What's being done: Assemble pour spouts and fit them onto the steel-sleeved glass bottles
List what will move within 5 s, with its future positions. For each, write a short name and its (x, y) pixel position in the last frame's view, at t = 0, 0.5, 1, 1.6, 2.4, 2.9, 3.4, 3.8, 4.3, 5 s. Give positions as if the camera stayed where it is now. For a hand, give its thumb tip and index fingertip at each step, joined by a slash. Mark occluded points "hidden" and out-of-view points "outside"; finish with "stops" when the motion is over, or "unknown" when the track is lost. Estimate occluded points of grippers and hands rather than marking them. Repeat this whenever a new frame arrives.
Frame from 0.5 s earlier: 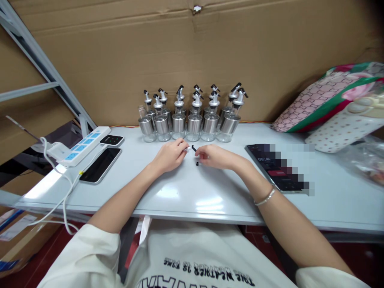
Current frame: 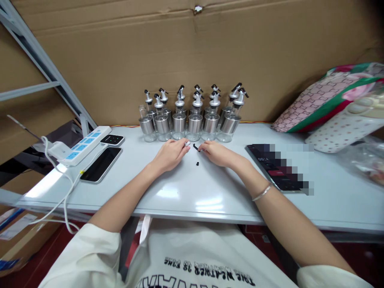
silver pour spout: (187, 144) (191, 158) (192, 164) (183, 151) (178, 148) (179, 145) (184, 142) (188, 142) (187, 143) (190, 139)
round black spout stopper: hidden hidden hidden hidden (181, 151) (184, 145) (189, 142) (192, 141) (192, 142) (194, 137)
left hand: (188, 147)/(189, 146) (191, 159)/(191, 160) (198, 165)/(199, 166) (190, 142)/(193, 148) (174, 130)/(186, 140) (171, 129)/(189, 138) (183, 132)/(187, 151) (188, 136)/(190, 143) (189, 136)/(187, 145) (191, 137)/(191, 149)
right hand: (205, 151)/(198, 151) (206, 152)/(205, 153) (206, 153)/(200, 151) (207, 156)/(199, 158) (201, 154)/(199, 157) (190, 148)/(186, 152) (196, 143)/(195, 146) (199, 142)/(198, 144) (198, 140)/(198, 144) (194, 138)/(193, 138)

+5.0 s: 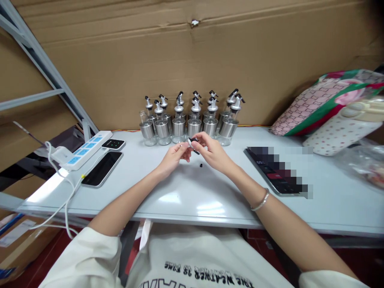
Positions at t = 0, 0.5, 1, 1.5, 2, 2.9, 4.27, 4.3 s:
silver pour spout: (189, 143) (189, 145) (188, 149) (195, 147) (191, 143) (184, 141) (174, 151) (174, 151)
round black spout stopper: (193, 142) (189, 141) (190, 141) hidden hidden (188, 141) (180, 167) (180, 167)
left hand: (190, 141)/(191, 153) (192, 149)/(190, 157) (188, 154)/(187, 158) (193, 156)/(191, 149) (187, 143)/(183, 139) (180, 138)/(180, 145) (171, 156)/(173, 152) (171, 156)/(173, 152)
right hand: (193, 142)/(192, 142) (187, 150)/(193, 143) (191, 142)/(196, 145) (196, 138)/(203, 154) (196, 131)/(197, 152) (191, 140)/(192, 147) (188, 166)/(180, 162) (187, 166)/(179, 162)

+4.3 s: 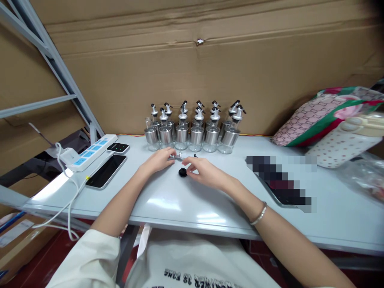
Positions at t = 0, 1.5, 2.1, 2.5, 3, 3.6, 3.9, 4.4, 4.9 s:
steel-sleeved glass bottle: (166, 136) (189, 155) (198, 183) (198, 187) (202, 191) (202, 194) (203, 196) (209, 192) (167, 137)
silver pour spout with black stopper: (163, 116) (189, 119) (200, 152) (201, 152) (204, 155) (208, 160) (211, 161) (249, 134) (235, 141)
black spout lever: hidden hidden (203, 144) (205, 143) (202, 142) (212, 146) (217, 149) (255, 120) (241, 127)
tiny black spout cap: (161, 110) hidden (198, 142) (200, 141) (199, 142) (209, 146) (214, 148) (254, 118) (238, 127)
left hand: (174, 161)/(176, 158) (187, 124)/(189, 118) (200, 160)/(199, 147) (200, 157)/(206, 161) (200, 161)/(209, 174) (206, 170)/(211, 161) (209, 169)/(213, 159) (220, 171)/(219, 160) (170, 114)/(167, 108)
right hand: (189, 172)/(182, 167) (216, 134)/(210, 135) (203, 149)/(195, 147) (202, 147)/(192, 151) (204, 142)/(198, 154) (218, 149)/(205, 157) (222, 153)/(208, 155) (257, 118)/(241, 131) (244, 127)/(231, 138)

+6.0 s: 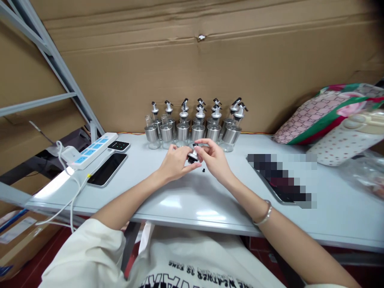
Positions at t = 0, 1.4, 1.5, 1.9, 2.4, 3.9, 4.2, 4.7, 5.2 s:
silver pour spout with black stopper: (193, 156) (190, 164) (190, 164) (189, 163) (185, 160) (177, 153) stops
black spout lever: hidden (194, 158) (194, 158) (194, 161) (202, 150) (207, 159) (204, 157) (201, 156) (200, 157)
tiny black spout cap: hidden (191, 155) (191, 155) (191, 156) (189, 154) (180, 148) stops
left hand: (202, 163)/(193, 157) (190, 169)/(187, 170) (191, 169)/(185, 171) (190, 169)/(187, 171) (190, 160)/(184, 163) (180, 153)/(173, 157) stops
right hand: (195, 147)/(195, 143) (195, 164)/(194, 159) (196, 165)/(194, 159) (194, 167)/(193, 160) (205, 153)/(200, 152) (213, 162)/(208, 162) (209, 162)/(203, 156) (204, 161)/(199, 158) (199, 162)/(196, 158)

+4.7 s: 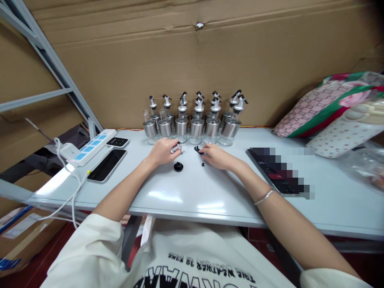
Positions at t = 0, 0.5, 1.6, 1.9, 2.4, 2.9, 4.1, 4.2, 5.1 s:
silver pour spout with black stopper: (176, 148) (176, 148) (176, 149) (176, 149) (177, 149) (179, 146) (183, 148) (183, 148) (188, 150)
left hand: (179, 148)/(173, 152) (179, 148)/(173, 152) (180, 149)/(174, 153) (181, 149)/(174, 153) (181, 149)/(174, 152) (184, 148)/(178, 154) (185, 146)/(183, 150) (185, 147)/(183, 150) (187, 147)/(192, 147)
right hand: (203, 155)/(198, 152) (198, 156)/(195, 152) (210, 146)/(203, 149) (213, 152)/(203, 155) (212, 152)/(200, 151) (211, 145)/(201, 144) (209, 146)/(204, 142) (209, 148)/(202, 145) (193, 146)/(191, 148)

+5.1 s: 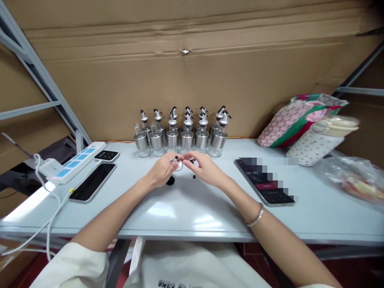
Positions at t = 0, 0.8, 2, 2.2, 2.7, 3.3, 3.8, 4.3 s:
silver pour spout with black stopper: (178, 164) (188, 159) (176, 161) (175, 163) (178, 171) (174, 160) (174, 162) (176, 163)
tiny black spout cap: (176, 158) (176, 159) hidden hidden hidden hidden hidden (196, 177)
left hand: (177, 162)/(182, 160) (178, 159)/(180, 159) (175, 155)/(179, 161) (177, 154)/(181, 163) (179, 153)/(182, 174) (179, 160)/(176, 164) (177, 160)/(172, 167) (178, 163)/(173, 169)
right hand: (183, 160)/(181, 161) (194, 150)/(193, 168) (180, 163)/(189, 168) (178, 167)/(181, 157) (182, 162)/(185, 170) (189, 155)/(194, 160) (199, 171)/(198, 177) (201, 179)/(194, 178)

